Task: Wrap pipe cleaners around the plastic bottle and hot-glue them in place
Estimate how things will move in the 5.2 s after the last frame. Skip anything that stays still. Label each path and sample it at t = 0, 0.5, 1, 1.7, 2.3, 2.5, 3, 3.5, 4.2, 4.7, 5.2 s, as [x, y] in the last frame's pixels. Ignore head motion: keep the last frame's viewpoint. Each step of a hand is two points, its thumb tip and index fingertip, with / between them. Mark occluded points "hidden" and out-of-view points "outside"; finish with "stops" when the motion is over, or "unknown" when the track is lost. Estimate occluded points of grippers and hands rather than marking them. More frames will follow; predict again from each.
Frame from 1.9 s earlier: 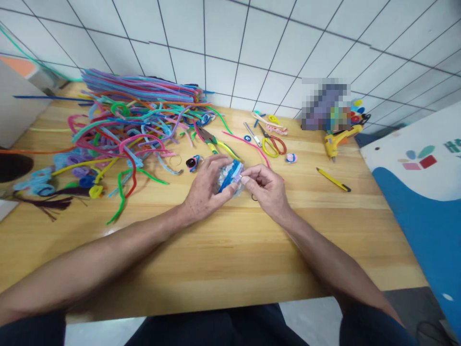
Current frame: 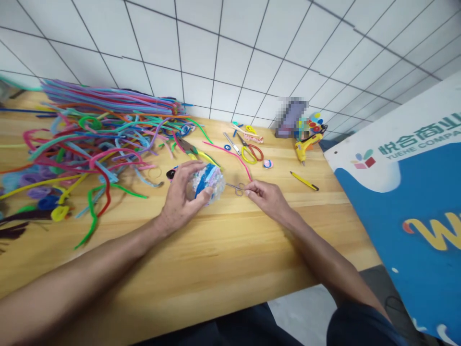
plastic bottle wrapped with pipe cleaners: [207, 184] [215, 199] [209, 188] [210, 185] [208, 186] [208, 186] [208, 187] [209, 186] [211, 189] [210, 187] [208, 186]
yellow-green handled pliers: [194, 152] [194, 152] [217, 168] [254, 193] [245, 200] [246, 200] [245, 203] [246, 204] [254, 198] [232, 169] [210, 158]
left hand: [210, 188]/[207, 170] [219, 214]/[219, 183] [211, 195]/[210, 170] [212, 190]/[210, 171] [214, 192]/[211, 171] [213, 192]/[211, 172] [214, 192]/[213, 172] [214, 192]/[213, 172] [214, 196]/[214, 174] [214, 193]/[212, 173] [212, 191]/[209, 171]
right hand: [246, 192]/[243, 193] [208, 166]/[208, 160] unknown

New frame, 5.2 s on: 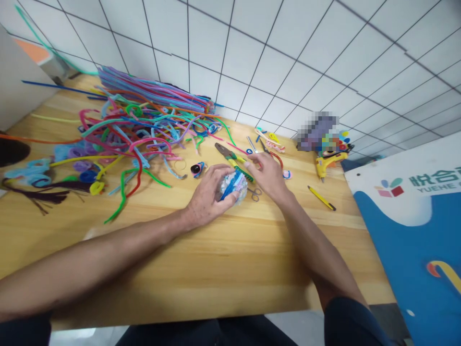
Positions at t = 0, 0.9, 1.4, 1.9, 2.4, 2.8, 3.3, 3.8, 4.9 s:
right hand: [245, 164]/[246, 161] [245, 202]/[235, 191] [241, 204]/[238, 190] [241, 204]/[238, 189] [241, 206]/[239, 189] [240, 205]/[241, 186] [239, 204]/[238, 186] [238, 203]/[236, 187] unknown

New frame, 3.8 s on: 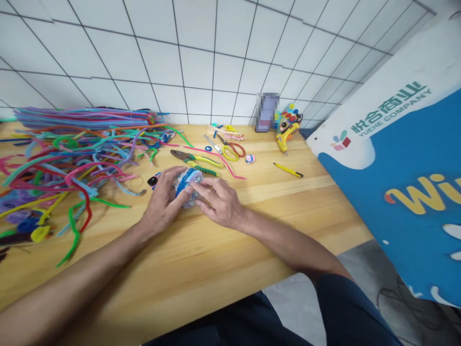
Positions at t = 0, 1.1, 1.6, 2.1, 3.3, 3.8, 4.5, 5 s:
yellow hot glue gun: [285, 136] hidden [275, 133] [257, 185] [233, 158] [217, 125] [236, 148] [234, 170]

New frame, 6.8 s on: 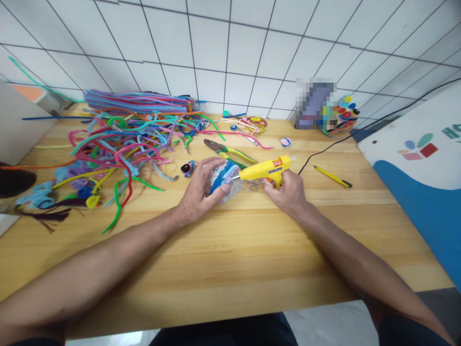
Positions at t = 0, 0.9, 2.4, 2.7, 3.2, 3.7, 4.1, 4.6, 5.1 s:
yellow hot glue gun: [267, 170] [267, 170] [269, 180] [269, 180] [269, 180] [270, 179] stops
right hand: [262, 179]/[271, 180] [260, 179]/[271, 181] [258, 183]/[262, 175] [260, 182]/[264, 174] [262, 183]/[263, 176] [267, 184]/[265, 174] stops

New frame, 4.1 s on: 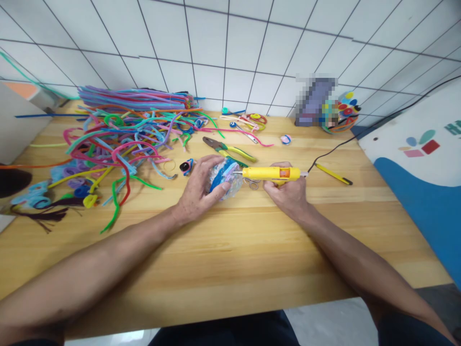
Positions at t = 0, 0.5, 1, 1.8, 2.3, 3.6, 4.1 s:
right hand: [270, 180]/[268, 169] [269, 181]/[268, 171] [269, 182]/[268, 172] [270, 183]/[267, 174] [269, 183]/[265, 175] [266, 184]/[263, 176] [261, 184]/[263, 176]

